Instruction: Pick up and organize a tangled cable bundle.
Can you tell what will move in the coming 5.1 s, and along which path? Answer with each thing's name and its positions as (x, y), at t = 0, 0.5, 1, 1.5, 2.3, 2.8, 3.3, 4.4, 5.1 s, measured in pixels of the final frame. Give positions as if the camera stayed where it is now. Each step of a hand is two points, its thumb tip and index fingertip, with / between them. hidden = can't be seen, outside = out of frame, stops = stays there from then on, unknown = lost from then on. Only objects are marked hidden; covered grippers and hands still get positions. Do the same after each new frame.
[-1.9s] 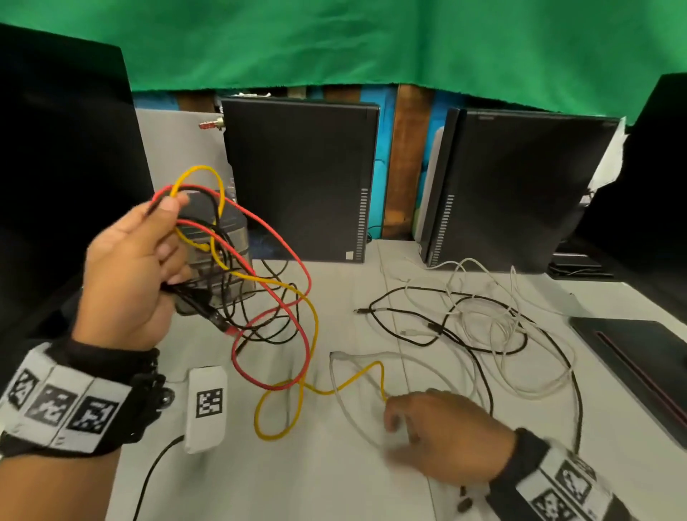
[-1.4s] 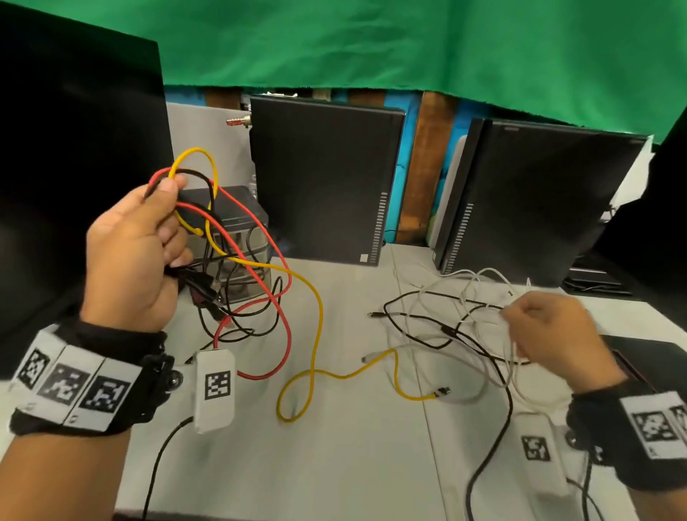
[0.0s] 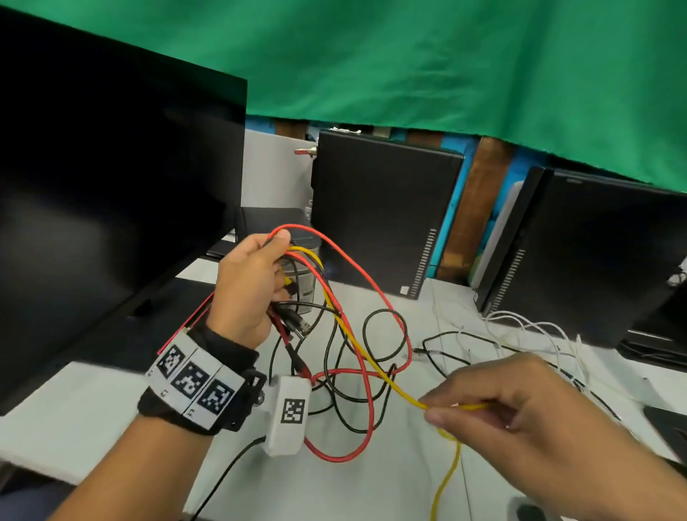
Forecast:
yellow cable: (386, 378) hidden hidden hidden (524, 349) (574, 373) (611, 295) (493, 383) (493, 383)
red cable: (354, 344) hidden hidden hidden (370, 364) (376, 357) (345, 339) (396, 380) (439, 364)
black USB cable: (338, 360) hidden hidden hidden (344, 379) (330, 360) (308, 368) (327, 385) (315, 374)

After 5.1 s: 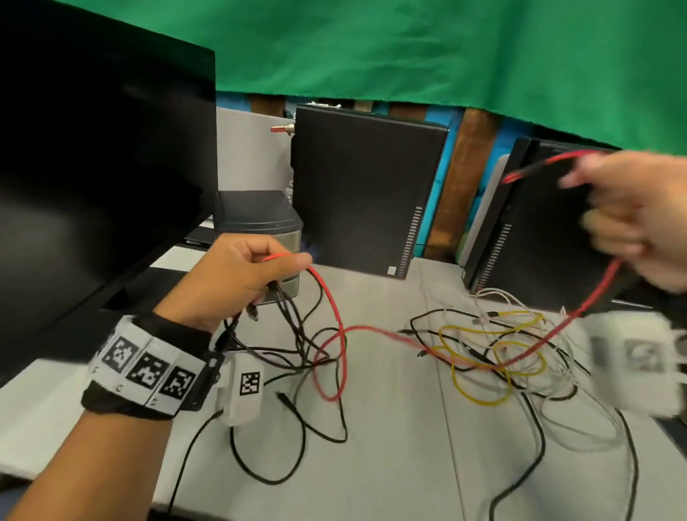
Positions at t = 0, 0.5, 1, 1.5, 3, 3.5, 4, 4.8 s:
red cable: (419, 344) (377, 339) (481, 273) hidden (577, 347) stops
black USB cable: (295, 360) (319, 370) (322, 355) hidden (345, 347) (354, 310) (425, 239) (373, 221)
thin black cable: hidden hidden hidden hidden hidden (548, 226) (425, 310) (402, 312)
left hand: (307, 257)/(299, 270) (347, 287)/(344, 293) (337, 291)/(319, 312) unknown
right hand: (552, 176)/(561, 186) (359, 285)/(371, 311) (530, 162)/(523, 193) unknown

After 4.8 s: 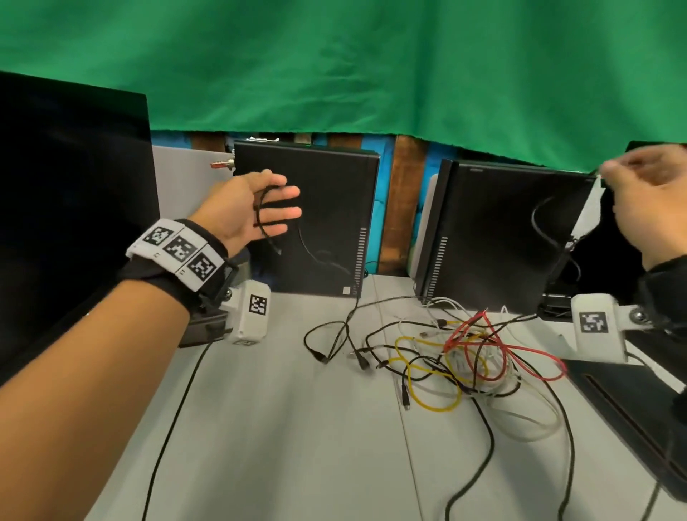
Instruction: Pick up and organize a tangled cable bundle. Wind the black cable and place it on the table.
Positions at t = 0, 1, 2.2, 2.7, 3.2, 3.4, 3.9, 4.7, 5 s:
black USB cable: (311, 249) (346, 236) (399, 385) (396, 415) (399, 385) (403, 377) (367, 406) (408, 397) (382, 378)
thin black cable: (349, 333) (381, 375) (455, 326) stops
left hand: (268, 174)/(287, 179) (286, 34)/(311, 19) (405, 367)/(414, 310) (431, 390)/(460, 341) (376, 370)/(385, 404) (373, 370)/(383, 398) (344, 329)/(368, 326) (394, 394)/(416, 408) (365, 344)/(392, 354)
right hand: (607, 158)/(611, 164) (368, 316)/(392, 344) (390, 388)/(388, 338) (413, 387)/(392, 344) (433, 354)/(427, 356) (435, 352)/(429, 350) (369, 404)/(354, 398) (441, 382)/(428, 379) (399, 383)/(384, 395)

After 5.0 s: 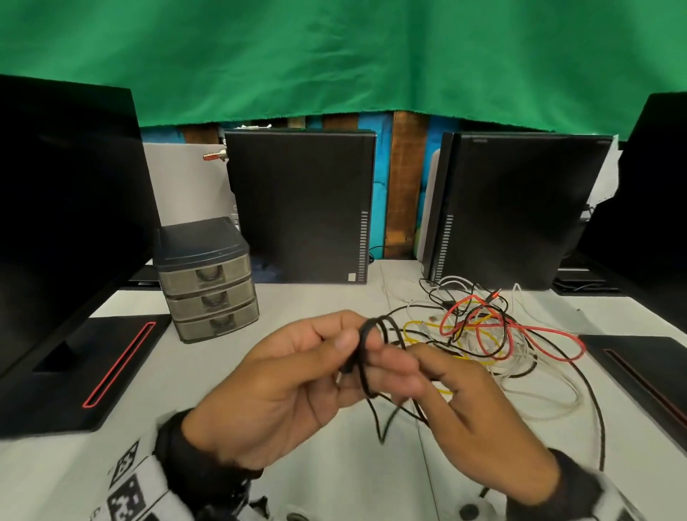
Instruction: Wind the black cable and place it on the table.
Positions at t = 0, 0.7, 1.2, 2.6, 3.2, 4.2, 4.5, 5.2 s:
black USB cable: (381, 365) (352, 301) (370, 352) (390, 353) (210, 244) (365, 351) (291, 304) (249, 289)
left hand: (358, 331)/(388, 340) (287, 274)/(300, 289) (361, 321)/(382, 334) (369, 351)/(386, 375) (178, 238)/(221, 229) (370, 358)/(354, 381) (301, 311)/(286, 323) (260, 286)/(248, 302)
right hand: (402, 369)/(386, 382) (441, 328)/(435, 293) (388, 384)/(376, 372) (399, 367)/(383, 362) (388, 395)/(390, 384) (471, 329)/(473, 322) (454, 363)/(455, 356) (358, 493)/(352, 439)

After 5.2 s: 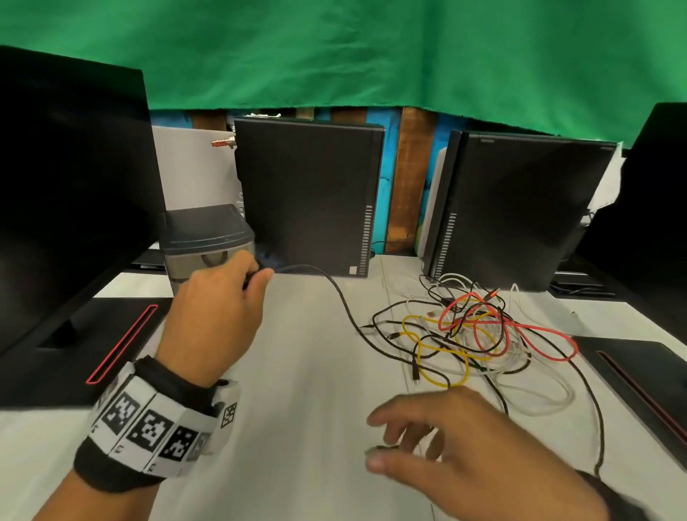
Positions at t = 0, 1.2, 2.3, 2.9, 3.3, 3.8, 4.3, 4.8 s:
black USB cable: (258, 274) (367, 312) (340, 290) (391, 329) (387, 331) (369, 358) (362, 366) (380, 374)
left hand: (268, 272)/(255, 287) (356, 298)/(393, 298) (344, 302)/(355, 324) (378, 314)/(399, 349) (377, 337)/(390, 360) (337, 308)/(381, 357) (352, 315)/(368, 370) (370, 326)/(382, 379)
right hand: (360, 470)/(354, 421) (370, 381)/(344, 362) (351, 420)/(339, 420) (370, 376)/(356, 399) (371, 389)/(340, 392) (384, 373)/(393, 347) (376, 370)/(354, 357) (381, 373)/(362, 378)

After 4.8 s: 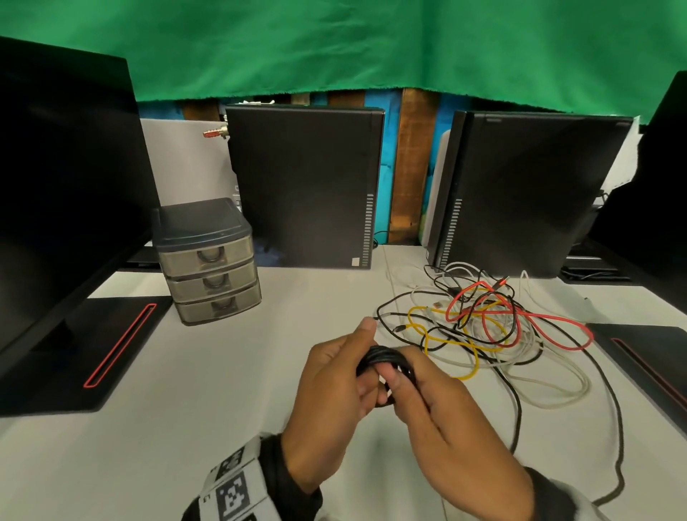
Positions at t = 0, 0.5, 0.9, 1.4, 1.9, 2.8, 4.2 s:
black USB cable: (386, 373) (387, 353) (432, 315) (400, 342) (406, 352) (389, 367) (391, 405)
left hand: (374, 322)/(388, 377) (342, 303)/(387, 342) (381, 333)/(397, 335) (403, 358)/(407, 349) (404, 393)/(397, 352) (391, 374)/(399, 356) (394, 374)/(396, 355)
right hand: (387, 371)/(367, 377) (398, 344)/(395, 378) (453, 318)/(428, 336) (418, 339)/(404, 368) (409, 348)/(406, 378) (387, 362)/(386, 379) (392, 385)/(401, 412)

